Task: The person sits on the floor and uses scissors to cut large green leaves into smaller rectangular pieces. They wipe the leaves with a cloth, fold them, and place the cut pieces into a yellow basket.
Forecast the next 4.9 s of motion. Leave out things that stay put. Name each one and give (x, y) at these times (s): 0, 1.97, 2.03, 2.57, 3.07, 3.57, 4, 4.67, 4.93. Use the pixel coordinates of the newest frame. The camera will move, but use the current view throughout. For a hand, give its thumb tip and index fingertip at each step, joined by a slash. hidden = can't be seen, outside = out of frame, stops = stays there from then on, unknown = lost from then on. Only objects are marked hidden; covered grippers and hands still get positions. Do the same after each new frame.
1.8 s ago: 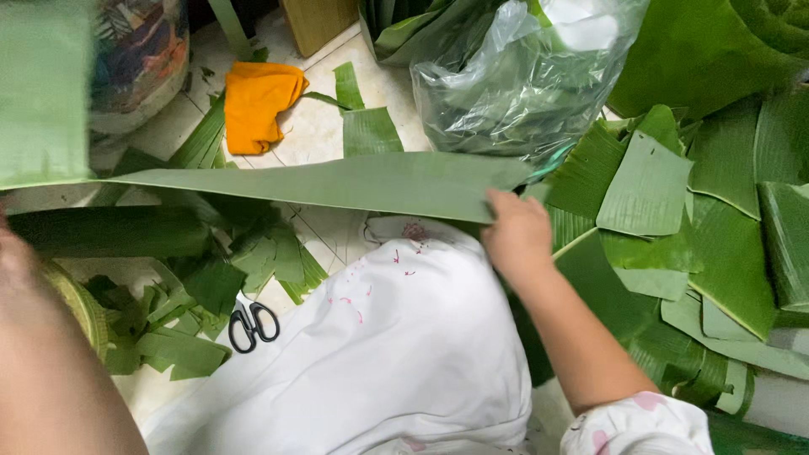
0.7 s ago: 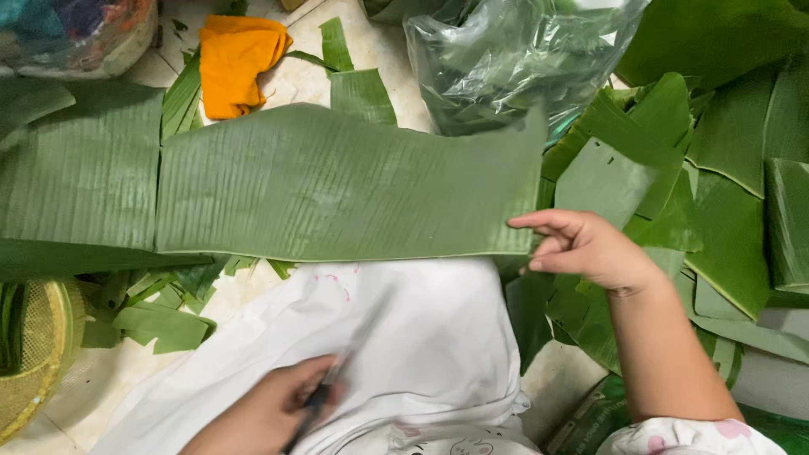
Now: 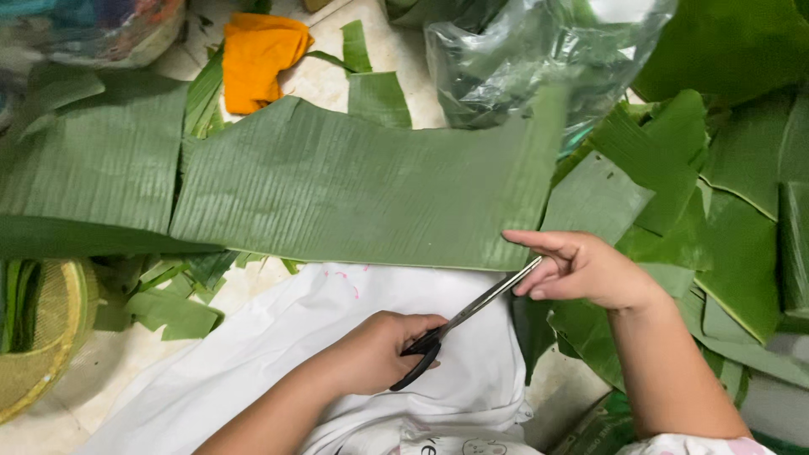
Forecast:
long banana leaf: (341, 190) (226, 222) (231, 232) (269, 305) (246, 286) (227, 258) (223, 252) (203, 239) (172, 278)
black-handled scissors: (442, 331) (152, 387) stops
right hand: (534, 293)/(509, 236) (248, 77)/(250, 45) (251, 134)/(250, 111) (268, 239)/(267, 254) (259, 242)/(247, 237) (250, 226)/(251, 216) (250, 221)/(256, 211) (266, 241)/(269, 232) (310, 185)/(319, 178)

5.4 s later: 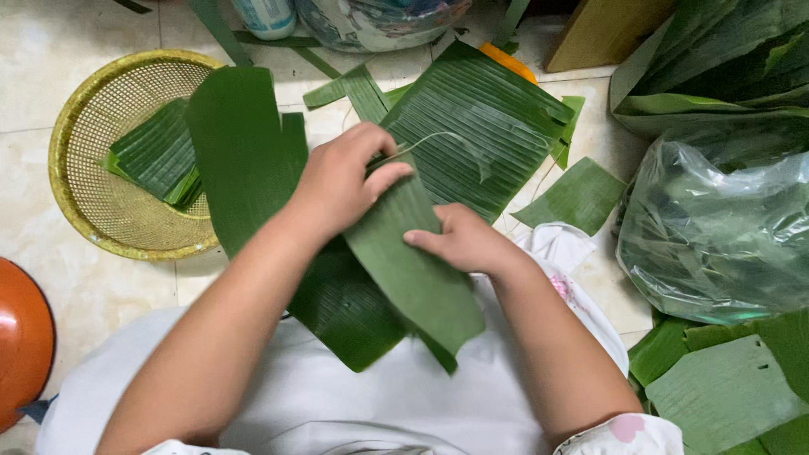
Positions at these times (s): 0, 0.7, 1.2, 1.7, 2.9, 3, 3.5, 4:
long banana leaf: (392, 246) (334, 222) (258, 225) (356, 222) (403, 221) (399, 215) (376, 201) (384, 210)
torn banana leaf offcut: hidden (491, 240) (602, 188) stops
left hand: (403, 171)/(388, 154) (144, 114)/(148, 103) (191, 142)/(144, 142) (344, 135)/(325, 142) (407, 146)/(396, 151) (386, 147)/(376, 149) (311, 100)/(288, 102) (429, 125)/(396, 132)
right hand: (407, 238)/(413, 237) (494, 218)/(497, 219) (532, 160)/(511, 140) (434, 217)/(411, 222) (423, 207)/(426, 200) (447, 191)/(451, 186) (473, 186)/(478, 193) (452, 179)/(435, 191)

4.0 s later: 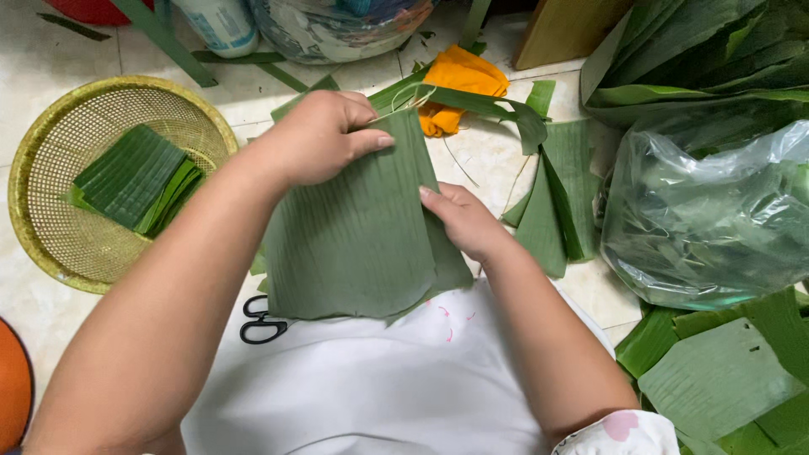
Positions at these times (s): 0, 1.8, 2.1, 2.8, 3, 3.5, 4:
long banana leaf: (354, 227) (212, 193) (149, 215) (381, 215) (382, 218) (411, 181) (391, 193)
right hand: (422, 190)/(407, 203) (541, 151)/(546, 148) (543, 143)/(548, 143) (471, 161)/(452, 178) (424, 192)/(429, 172) (474, 181)/(479, 164) (449, 193)/(447, 184)

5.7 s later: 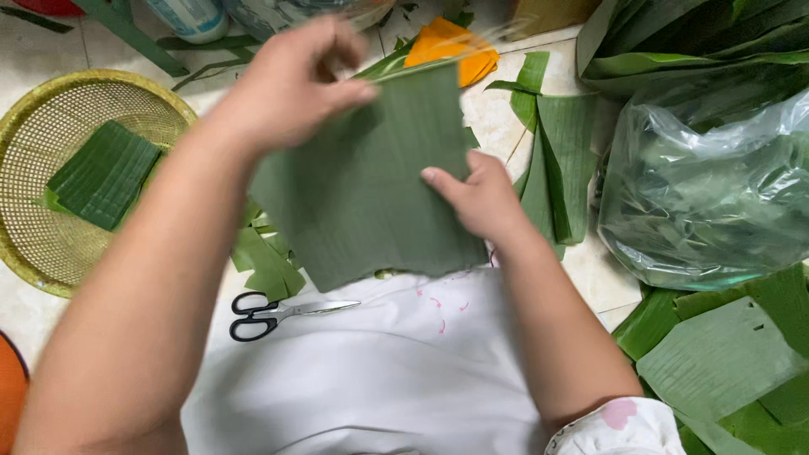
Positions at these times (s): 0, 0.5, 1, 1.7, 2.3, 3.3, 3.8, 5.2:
long banana leaf: (373, 183) (376, 180) (441, 203) (380, 230) (382, 189) (423, 191) (358, 227) (364, 273)
left hand: (371, 100)/(361, 82) (318, 99)/(313, 110) (202, 37)/(190, 33) (400, 106)/(361, 104) (321, 126)/(304, 146) (195, 23)/(157, 36) (378, 115)/(346, 124) (201, 7)/outside
right hand: (425, 173)/(430, 164) (429, 179)/(431, 167) (459, 198)/(453, 199) (394, 183)/(383, 189) (433, 180)/(436, 173) (434, 177)/(436, 188) (404, 177)/(378, 191) (386, 265)/(390, 260)

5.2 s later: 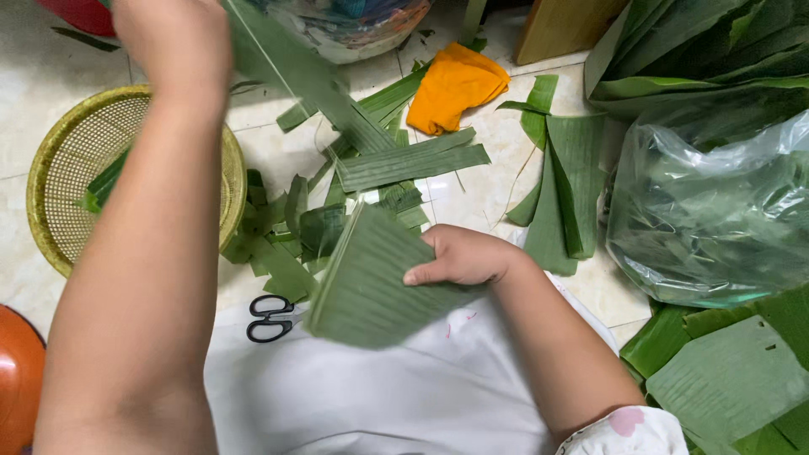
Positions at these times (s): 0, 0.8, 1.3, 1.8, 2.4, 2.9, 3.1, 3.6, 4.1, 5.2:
long banana leaf: (379, 278) (375, 254) (374, 254) (396, 238) (403, 243) (350, 241) (380, 237) (379, 244) (384, 242) (380, 254)
black-handled scissors: (278, 318) (278, 318) (278, 318) (278, 318) (278, 318) (278, 318) (278, 318) (297, 317) (252, 323) (266, 294)
left hand: (243, 32)/(231, 24) (339, 219)/(343, 218) (342, 212)/(343, 214) (169, 49)/(192, 43) (379, 223)/(378, 219) (325, 214)/(320, 215) (356, 224)/(353, 227) (278, 318)/(280, 301) (251, 335)/(270, 293) (249, 339)/(271, 298)
right hand: (401, 271)/(404, 267) (490, 164)/(464, 202) (407, 223)/(409, 205) (414, 209)/(414, 202) (464, 171)/(450, 197) (474, 183)/(481, 169) (384, 218)/(394, 209) (396, 246)/(402, 234) (398, 249)/(401, 238) (398, 267)/(397, 256)

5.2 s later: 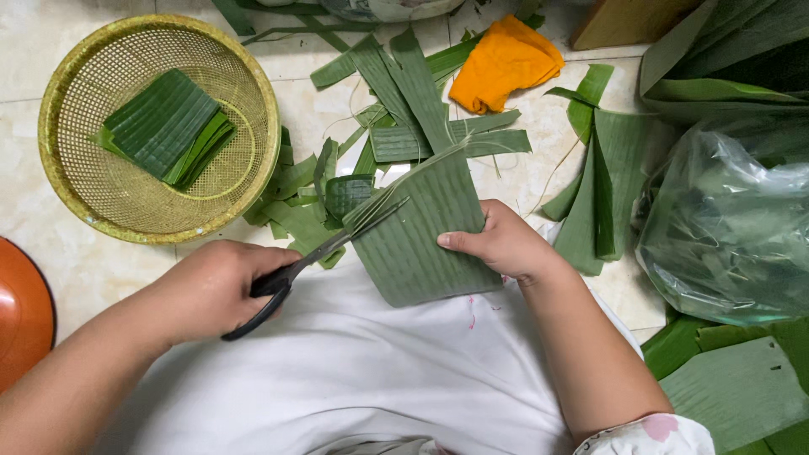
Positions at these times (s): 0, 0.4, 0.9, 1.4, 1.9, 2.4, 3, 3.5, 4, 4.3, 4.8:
long banana leaf: (421, 230) (409, 237) (402, 244) (412, 245) (425, 162) (399, 178) (409, 185) (477, 108) (452, 130) (456, 130) (451, 151)
black-handled scissors: (310, 259) (325, 247) (320, 260) (347, 189) (393, 188) (443, 210) (335, 175) (320, 280) (305, 251) (307, 241) (305, 233)
left hand: (280, 303)/(302, 262) (303, 291)/(324, 248) (336, 272)/(318, 262) (324, 252)/(338, 198) (402, 190)/(374, 154) (419, 227)/(428, 197) (336, 199)/(323, 185) (339, 305)/(346, 264) (350, 289)/(345, 231) (352, 284)/(344, 231) (354, 274)/(351, 237)
right hand: (439, 245)/(439, 235) (428, 246)/(428, 236) (425, 251)/(424, 244) (433, 234)/(433, 223) (476, 173)/(459, 176) (448, 190)/(455, 191) (446, 184)/(457, 182) (538, 134)/(553, 126) (521, 148)/(538, 132) (529, 145)/(550, 127) (516, 160)/(541, 129)

